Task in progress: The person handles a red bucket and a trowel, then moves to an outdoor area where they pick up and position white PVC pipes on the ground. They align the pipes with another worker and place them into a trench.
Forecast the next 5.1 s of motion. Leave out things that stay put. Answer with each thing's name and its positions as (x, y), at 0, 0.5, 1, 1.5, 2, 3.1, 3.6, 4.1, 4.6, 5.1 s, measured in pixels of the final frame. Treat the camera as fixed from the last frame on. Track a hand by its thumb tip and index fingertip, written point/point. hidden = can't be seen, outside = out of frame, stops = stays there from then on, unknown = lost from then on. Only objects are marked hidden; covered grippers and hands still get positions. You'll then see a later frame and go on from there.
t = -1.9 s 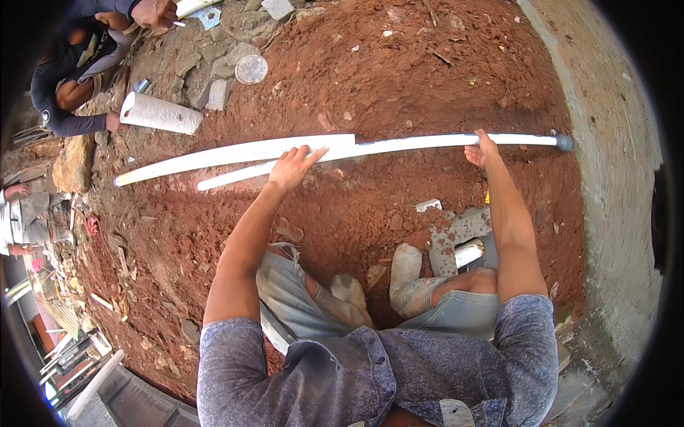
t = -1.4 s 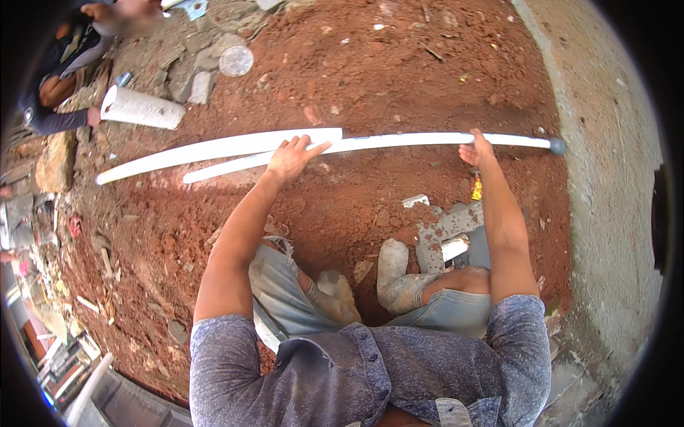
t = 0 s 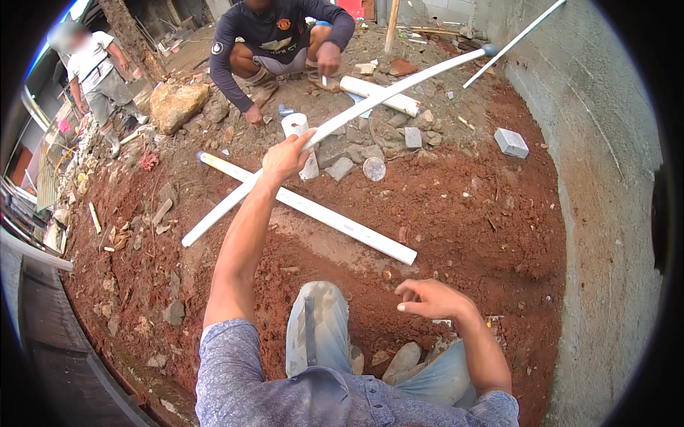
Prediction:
thin white PVC pipe with gray fitting: (326, 128) (313, 119) (303, 128) (308, 123) (288, 136) (279, 140) (271, 141) (276, 136) (274, 139) (267, 144)
left hand: (309, 152)/(314, 131) (292, 146)/(295, 127) (292, 147)/(295, 128) (294, 143)/(295, 125) (282, 151)/(283, 131) (276, 148)/(278, 132) stops
right hand: (403, 304)/(403, 289) (423, 286)/(427, 274) (418, 280)/(420, 268) (421, 280)/(423, 268) (419, 278)/(422, 268) (428, 280)/(431, 270) (408, 302)/(411, 287) (409, 302)/(411, 287) (413, 298)/(414, 282) (406, 296)/(408, 283)

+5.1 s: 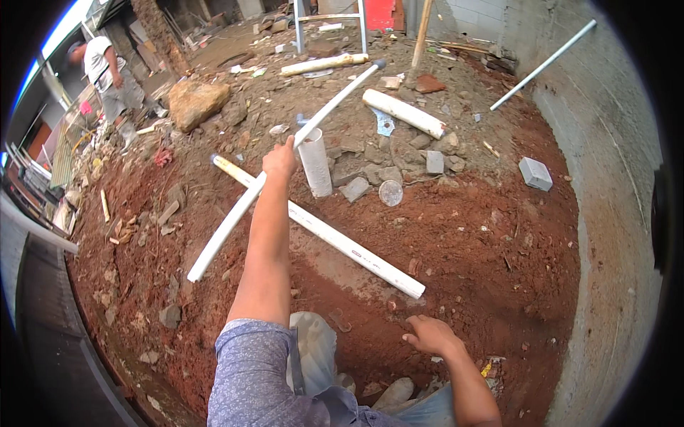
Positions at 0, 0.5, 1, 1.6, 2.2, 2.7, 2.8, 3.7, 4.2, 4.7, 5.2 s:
left hand: (290, 157)/(293, 137) (291, 158)/(294, 135) (291, 153)/(295, 135) (299, 153)/(300, 133) (301, 148)/(303, 134) (300, 148)/(301, 134) (300, 146)/(299, 136) (302, 142)/(296, 136) (293, 147)/(295, 133) (293, 149)/(297, 132) (290, 152)/(289, 135)

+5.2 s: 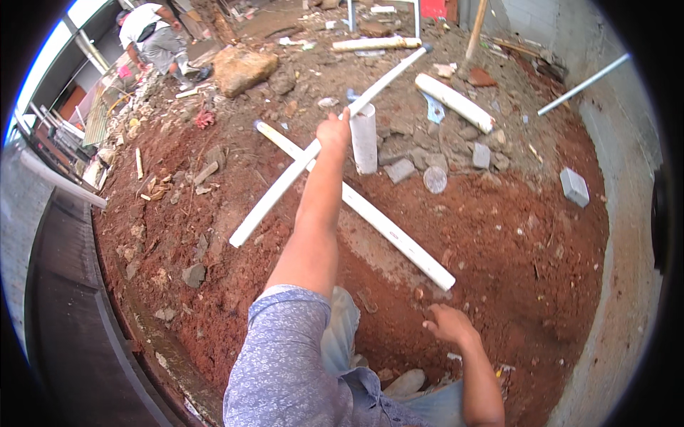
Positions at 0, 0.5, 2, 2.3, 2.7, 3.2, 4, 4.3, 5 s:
thin white PVC pipe with gray fitting: (333, 129) (345, 130) (343, 134) (343, 134) (345, 133) (344, 134) (350, 134) (351, 136) (354, 165)
left hand: (345, 127)/(345, 110) (354, 121)/(350, 116) (354, 123)/(357, 112) (355, 121)/(357, 112) (355, 123)/(357, 112) (356, 123)/(358, 112) (365, 119)/(355, 120) (357, 125)/(354, 116) (363, 163)/(359, 146)
right hand: (429, 325)/(436, 313) (430, 325)/(437, 315) (431, 325)/(434, 312) (430, 326)/(434, 313) (431, 325)/(434, 313) (430, 325)/(435, 313) (431, 326)/(435, 313) (431, 320)/(434, 305) (408, 313)/(407, 293)

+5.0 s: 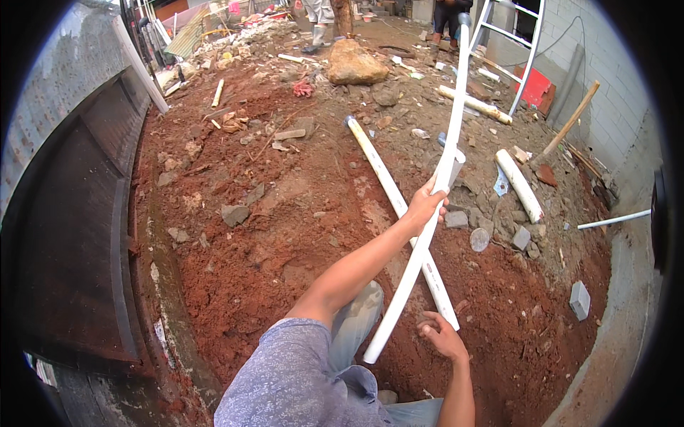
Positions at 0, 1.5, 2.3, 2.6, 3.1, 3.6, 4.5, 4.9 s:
thin white PVC pipe with gray fitting: (439, 190) (399, 182) (402, 187) (401, 195) (408, 221) stops
left hand: (448, 192)/(448, 178) (428, 220)/(426, 233) (427, 223)/(424, 234) (425, 227)/(422, 239) (428, 251)/(421, 258) (433, 255)/(425, 263) (427, 249)/(417, 258) (428, 249)/(417, 257)
right hand: (423, 329)/(425, 314) (441, 336)/(452, 327) (442, 338)/(453, 328) (440, 340)/(451, 333) (440, 354)/(450, 346) (445, 354)/(454, 349) (443, 349)/(454, 341) (443, 349)/(454, 341)

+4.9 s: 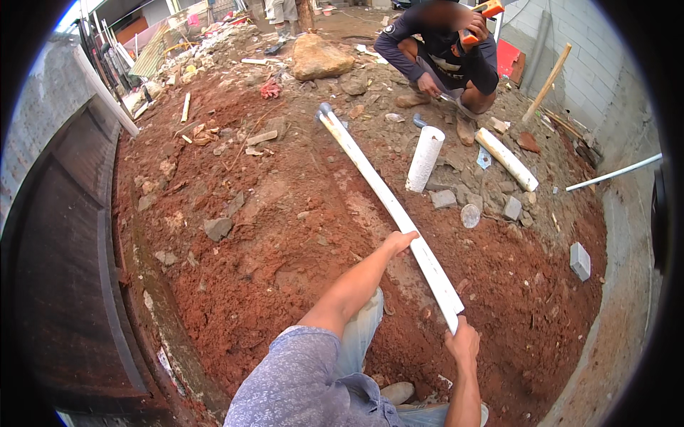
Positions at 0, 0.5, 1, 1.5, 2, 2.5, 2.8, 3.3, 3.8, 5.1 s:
thin white PVC pipe with gray fitting: (392, 208) (393, 206) (393, 207) (393, 207) (397, 209) (391, 208) (393, 209) (394, 213) (391, 191) (280, 258)
left hand: (418, 234)/(408, 244) (418, 232)/(411, 242) (418, 234)/(410, 241) (419, 234)/(410, 243) (422, 236)/(413, 245) (420, 234)/(411, 244) (415, 234)/(406, 245) (415, 240)/(406, 246) (419, 221)/(413, 232) (316, 276)/(316, 265)
right hand: (450, 333)/(460, 323) (450, 332)/(460, 324) (450, 332)/(460, 324) (451, 332)/(461, 324) (454, 332)/(463, 322) (451, 332)/(460, 324) (447, 335)/(457, 326) (445, 338)/(454, 328) (459, 329)/(468, 319) (435, 297)/(449, 281)

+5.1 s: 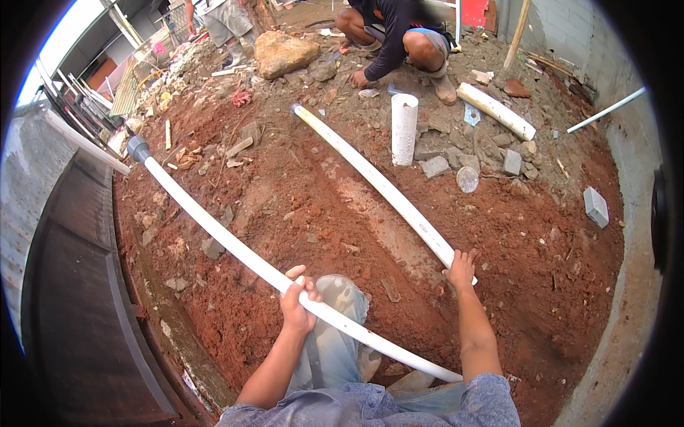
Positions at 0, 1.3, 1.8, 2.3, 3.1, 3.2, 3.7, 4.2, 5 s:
thin white PVC pipe with gray fitting: (262, 268) (259, 274) (252, 271) (248, 272) (244, 265) (244, 266) (252, 262) (287, 243) (373, 115)
thick white PVC pipe with yellowed end: (387, 189) (384, 199) (374, 199) (387, 186) (372, 188) (379, 182) (394, 168) (372, 177) (399, 97)
left hand: (301, 279)/(301, 268) (294, 283)/(295, 271) (297, 290)/(298, 275) (298, 292)/(299, 277) (306, 293)/(306, 278) (305, 294)/(305, 278) (308, 287)/(304, 260) (314, 252)/(297, 219) (337, 104)/(382, 72)
right hand: (446, 272)/(458, 253) (446, 286)/(441, 271) (437, 294)/(446, 279) (467, 272)/(461, 257) (453, 280)/(463, 263) (457, 274)/(464, 257) (494, 319)/(508, 299) (477, 355)/(489, 329) (471, 348)/(527, 304)

